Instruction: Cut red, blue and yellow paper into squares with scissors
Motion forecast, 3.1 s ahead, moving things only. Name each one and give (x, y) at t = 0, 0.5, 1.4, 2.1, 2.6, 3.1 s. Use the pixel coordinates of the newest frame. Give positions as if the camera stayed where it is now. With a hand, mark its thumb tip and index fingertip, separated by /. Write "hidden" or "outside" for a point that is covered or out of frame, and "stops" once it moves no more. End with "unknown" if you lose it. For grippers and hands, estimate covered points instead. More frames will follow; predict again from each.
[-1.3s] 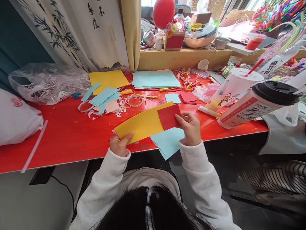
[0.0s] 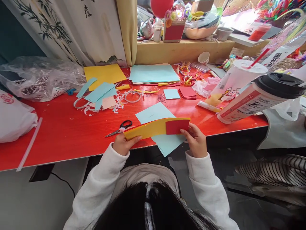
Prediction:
stack of yellow and red paper strips: (156, 128) (156, 129) (156, 129) (157, 130) (156, 130) (152, 134)
red paper square: (177, 127) (177, 129) (176, 130) (176, 131) (176, 130) (174, 134)
left hand: (143, 138)/(140, 133) (141, 135)/(136, 130) (142, 136)/(138, 128) (142, 138)/(140, 130) (142, 138)/(140, 131) (135, 138)/(133, 131)
right hand: (181, 130)/(183, 124) (180, 130)/(185, 125) (177, 133)/(176, 130) (176, 133)/(176, 127) (176, 133)/(176, 129) (175, 136)/(173, 131)

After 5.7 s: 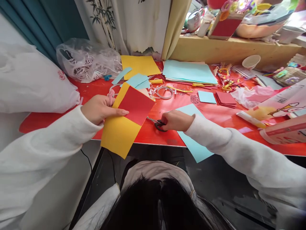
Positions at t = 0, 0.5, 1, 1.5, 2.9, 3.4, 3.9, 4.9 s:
stack of yellow and red paper strips: (124, 127) (129, 127) (135, 128) (137, 127) hidden hidden (138, 134) (139, 141)
red paper square: (137, 105) (146, 106) (157, 108) (160, 108) hidden hidden (161, 116) (161, 122)
black-handled scissors: (157, 123) (184, 128) (178, 158) (174, 148) (169, 148) (168, 148) (167, 149) (165, 150)
right hand: (163, 128)/(166, 126) (183, 141)/(176, 128) (185, 180)/(161, 154) (178, 167)/(160, 149) (165, 158)/(161, 152) (164, 158)/(159, 151) (164, 159)/(158, 151) (162, 161)/(163, 158)

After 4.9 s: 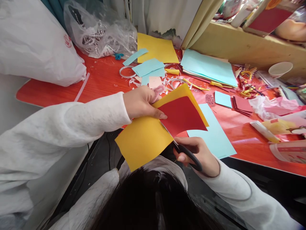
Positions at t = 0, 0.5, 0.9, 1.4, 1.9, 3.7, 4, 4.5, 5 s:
stack of yellow and red paper strips: (152, 132) (151, 133) (151, 134) (151, 135) (151, 134) (139, 125) (145, 120) (154, 112) (153, 109)
red paper square: (182, 116) (182, 116) (181, 117) (181, 117) (182, 113) (163, 112) (170, 114) (176, 109) (175, 109)
black-handled scissors: (179, 147) (177, 146) (176, 146) (176, 146) (176, 145) (211, 120) stops
right hand: (174, 158)/(173, 155) (170, 159)/(172, 154) (170, 160)/(171, 152) (169, 155)/(169, 136) (169, 156)/(168, 135) (200, 125)/(202, 119) (171, 111)/(168, 96) (179, 107)/(176, 103) (177, 108)/(176, 102)

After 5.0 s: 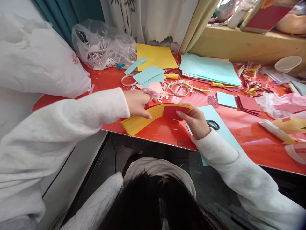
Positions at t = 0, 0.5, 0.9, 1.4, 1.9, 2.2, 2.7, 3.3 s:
red paper square: (175, 113) (175, 113) (174, 114) (175, 114) (175, 113) (175, 113) (175, 114) (177, 119)

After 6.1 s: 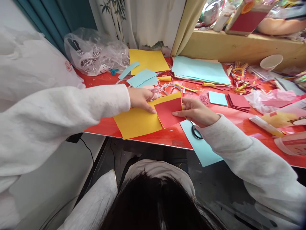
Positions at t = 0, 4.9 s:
left hand: (155, 111)/(153, 104) (172, 104)/(170, 99)
right hand: (174, 114)/(168, 101) (176, 117)/(169, 107)

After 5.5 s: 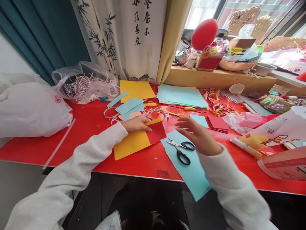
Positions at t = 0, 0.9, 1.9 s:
red paper square: (156, 132) (153, 121) (160, 122)
left hand: (153, 132)/(149, 130) (149, 120)/(149, 118) (152, 134)/(156, 129)
right hand: (175, 129)/(176, 123) (173, 138)/(173, 133) (160, 132)/(161, 137)

